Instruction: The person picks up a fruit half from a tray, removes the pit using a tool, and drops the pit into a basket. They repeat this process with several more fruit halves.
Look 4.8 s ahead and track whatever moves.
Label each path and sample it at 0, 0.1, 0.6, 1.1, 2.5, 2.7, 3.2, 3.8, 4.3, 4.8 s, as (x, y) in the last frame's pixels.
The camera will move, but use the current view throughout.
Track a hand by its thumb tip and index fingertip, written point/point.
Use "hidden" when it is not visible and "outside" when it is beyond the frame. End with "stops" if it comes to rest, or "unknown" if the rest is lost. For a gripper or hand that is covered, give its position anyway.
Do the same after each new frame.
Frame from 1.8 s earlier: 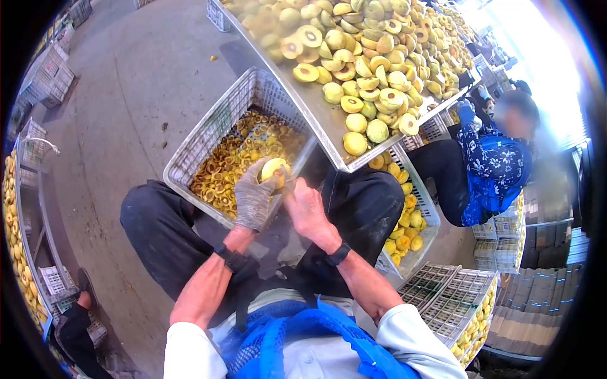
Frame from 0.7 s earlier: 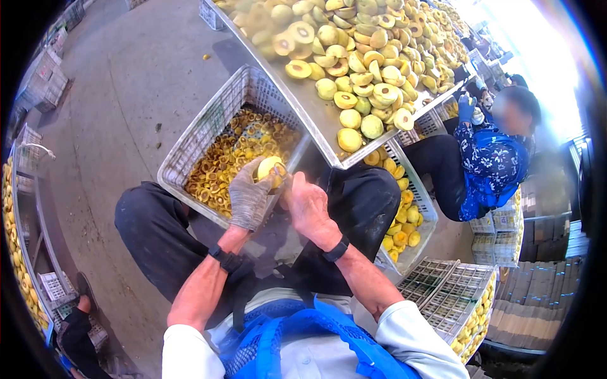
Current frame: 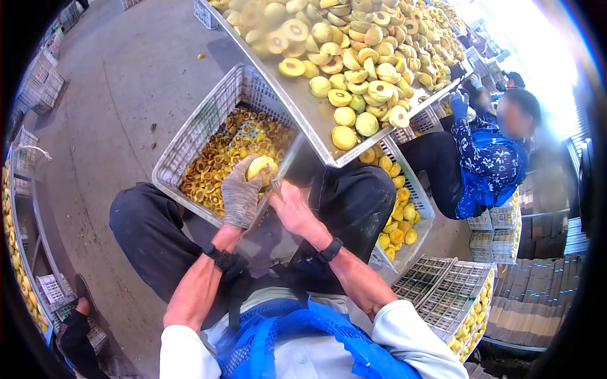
metal pitting knife: (275, 186) (275, 187) (276, 186) (276, 193) (398, 155) (417, 154) (367, 153) (289, 155) (286, 177) (284, 177)
yellow peach half: (262, 170) (262, 171) (265, 169) (268, 180) (376, 149) (399, 169) hidden hidden hidden hidden
yellow peach half: (344, 137) (344, 137) (344, 137) (344, 137) (344, 137) (344, 137) (340, 134) (270, 168) (263, 163) (264, 164)
left hand: (263, 172)/(256, 155) (263, 173)/(255, 154) (267, 173)/(261, 151) (269, 180)/(267, 162) (273, 161)/(277, 149) (269, 165)/(274, 152) (263, 162)/(267, 149) (268, 168)/(267, 149) (266, 166)/(259, 146) (267, 167)/(259, 147)
right hand: (271, 191)/(275, 188) (271, 192)/(275, 186) (270, 200)/(272, 204) (268, 203)/(274, 207) (379, 152)/(385, 146) (401, 155)/(411, 156) (337, 139)/(346, 130) (283, 167)/(275, 156) (277, 180)/(287, 180) (276, 182)/(287, 181)

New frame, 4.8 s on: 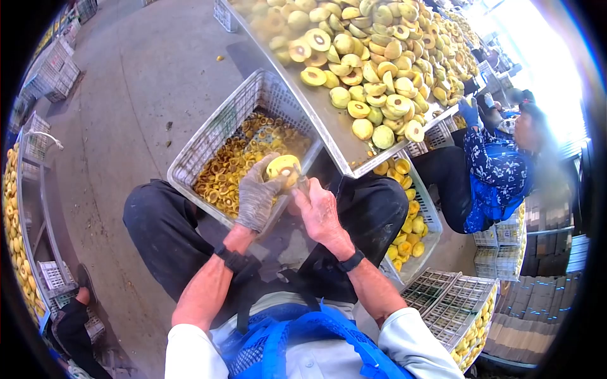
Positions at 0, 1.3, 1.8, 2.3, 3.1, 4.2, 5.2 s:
metal pitting knife: (303, 184) (292, 190) (293, 192) (293, 198) (297, 200) (285, 196) (301, 176)
yellow peach half: (284, 171) (281, 173) (283, 173) (287, 180) (291, 186) (284, 181) (279, 178)
left hand: (287, 173)/(279, 154) (286, 176)/(273, 157) (289, 176)/(276, 157) (288, 185)/(283, 164) (289, 184)/(291, 171) (275, 172)/(281, 163) (264, 166)/(271, 162)
right hand: (295, 189)/(305, 189) (287, 195)/(292, 191) (290, 199)/(294, 197) (287, 208)/(289, 213) (291, 210)/(300, 214) (279, 206)/(281, 210) (285, 176)/(294, 174)

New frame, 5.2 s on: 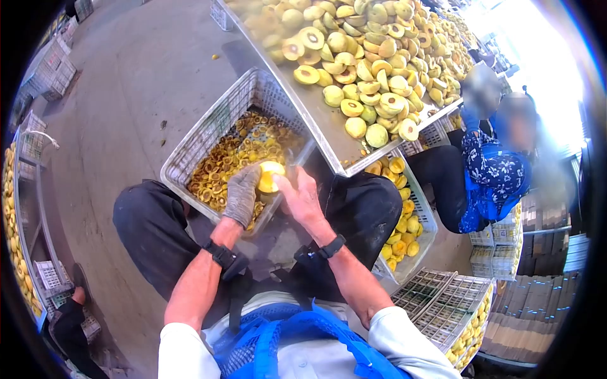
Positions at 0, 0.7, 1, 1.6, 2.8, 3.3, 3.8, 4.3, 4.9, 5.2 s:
metal pitting knife: (292, 174) (417, 157) (402, 144) (366, 117) (289, 181) (282, 180) (280, 186) (299, 172) (294, 184) (285, 183)
yellow peach half: (356, 127) (356, 127) (354, 125) (345, 128) (268, 170) (270, 170) (269, 171) (277, 174) (268, 168) (269, 168)
left hand: (256, 164)/(263, 161) (261, 192)/(265, 177) (263, 189)/(268, 170) (284, 187)/(281, 166) (271, 169)/(266, 153) (273, 172)/(264, 154) (272, 173)/(264, 156) (280, 182)/(276, 154) (269, 174)/(263, 147) (271, 171)/(266, 146)
right hand: (277, 175)/(286, 173) (409, 154)/(416, 152) (356, 128)/(367, 123) (352, 124)/(358, 118) (282, 184)/(293, 183) (279, 187)/(290, 187) (277, 195)/(286, 191) (286, 172)/(288, 172) (284, 182)/(287, 186) (279, 189)/(289, 187)

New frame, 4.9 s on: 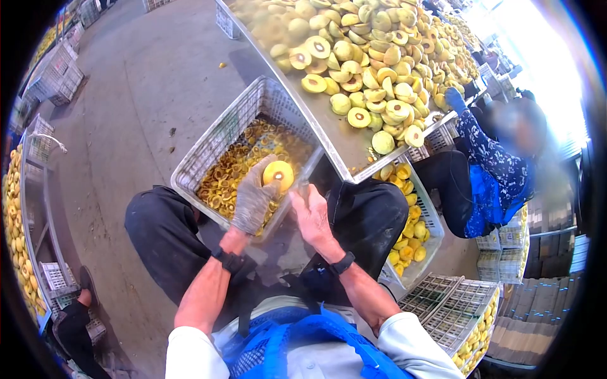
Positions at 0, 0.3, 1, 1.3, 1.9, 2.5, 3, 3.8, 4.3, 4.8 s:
metal pitting knife: (303, 190) (294, 190) (287, 190) (287, 194) (294, 199) (295, 203) (298, 206) (295, 218) (292, 217) (288, 218)
yellow peach half: (278, 175) (279, 175) (279, 176) (280, 179) (285, 184) (290, 188) (292, 192) (283, 207) (288, 203) (287, 203)
left hand: (279, 181)/(273, 155) (281, 179)/(276, 154) (282, 178)/(274, 160) (280, 180)/(274, 162) (287, 185)/(284, 167) (288, 193)/(287, 172) (291, 196)/(293, 174) (287, 192)/(297, 195) (289, 200)/(295, 194) (287, 189)/(293, 192)
right hand: (294, 189)/(296, 193) (289, 196)/(298, 194) (285, 202)/(293, 199) (287, 205)/(292, 197) (288, 207)/(294, 212) (289, 211)/(292, 216) (292, 217)/(296, 220) (290, 229)/(293, 232) (292, 226)/(301, 222) (288, 228)/(296, 225)

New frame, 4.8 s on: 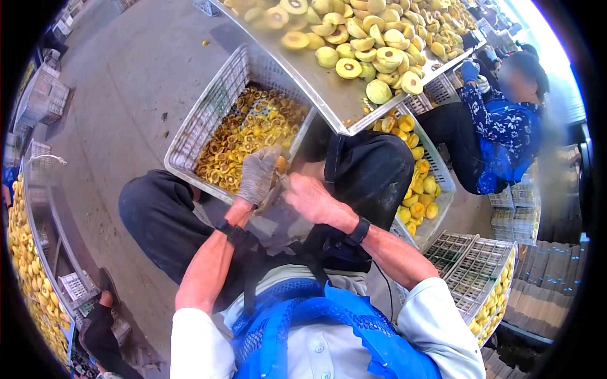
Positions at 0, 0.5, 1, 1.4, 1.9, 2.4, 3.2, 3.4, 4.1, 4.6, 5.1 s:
metal pitting knife: (284, 181) (283, 182) (287, 182) (287, 181) (291, 188) (286, 185) (279, 170) (279, 171) (278, 179) (275, 180) (270, 179)
yellow peach half: (280, 165) (275, 167) (276, 172) (277, 168) (277, 180) (274, 174) (268, 162) (269, 163) (270, 166) (268, 165) (263, 164)
left hand: (278, 150)/(285, 153) (270, 143)/(282, 151) (272, 145)/(279, 152) (272, 149)/(286, 152) (280, 156)/(289, 164) (273, 151)/(284, 154) (257, 138)/(272, 144) (259, 141)/(271, 146) (266, 142)/(277, 146) (261, 141)/(274, 147) (253, 140)/(262, 148)
right hand: (284, 192)/(293, 187) (286, 193)/(295, 187) (304, 196)/(302, 185) (289, 192)/(297, 184) (296, 200)/(303, 192) (283, 201)/(287, 195) (273, 177)/(279, 187) (274, 176)/(283, 188) (274, 186)/(282, 186) (273, 189)/(285, 185) (271, 186)/(280, 179)

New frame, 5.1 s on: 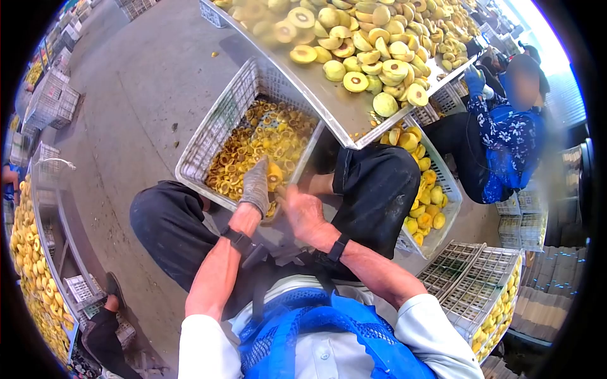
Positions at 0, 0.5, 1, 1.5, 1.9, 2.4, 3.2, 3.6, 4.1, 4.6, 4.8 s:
metal pitting knife: (280, 191) (289, 181) (298, 172) (302, 159) (448, 139) (408, 128) (322, 114) (307, 136) (304, 138) (312, 139) (313, 138)
yellow peach half: (273, 176) (262, 173) (260, 171) (285, 169) hidden hidden hidden hidden hidden hidden hidden
yellow peach half: (356, 81) (356, 81) (356, 81) (356, 81) (356, 81) (332, 68) (302, 135) (283, 151) (280, 153) (289, 146) (289, 142)
left hand: (263, 153)/(272, 161) (250, 153)/(259, 160) (241, 153)/(256, 158) (268, 146)/(291, 144) (269, 146)/(291, 138) (273, 148)/(289, 143) (280, 147)/(289, 132) (284, 156)/(277, 134) (287, 162)/(276, 133) (280, 161)/(268, 128) (260, 150)/(261, 142)
right hand: (281, 198)/(290, 191) (293, 200)/(288, 185) (303, 183)/(305, 176) (287, 165)/(296, 158) (439, 140)/(445, 135) (331, 72)/(345, 64) (319, 127)/(309, 121) (296, 148)/(297, 144) (293, 150)/(295, 150) (305, 145)/(298, 143) (302, 143)/(295, 141)

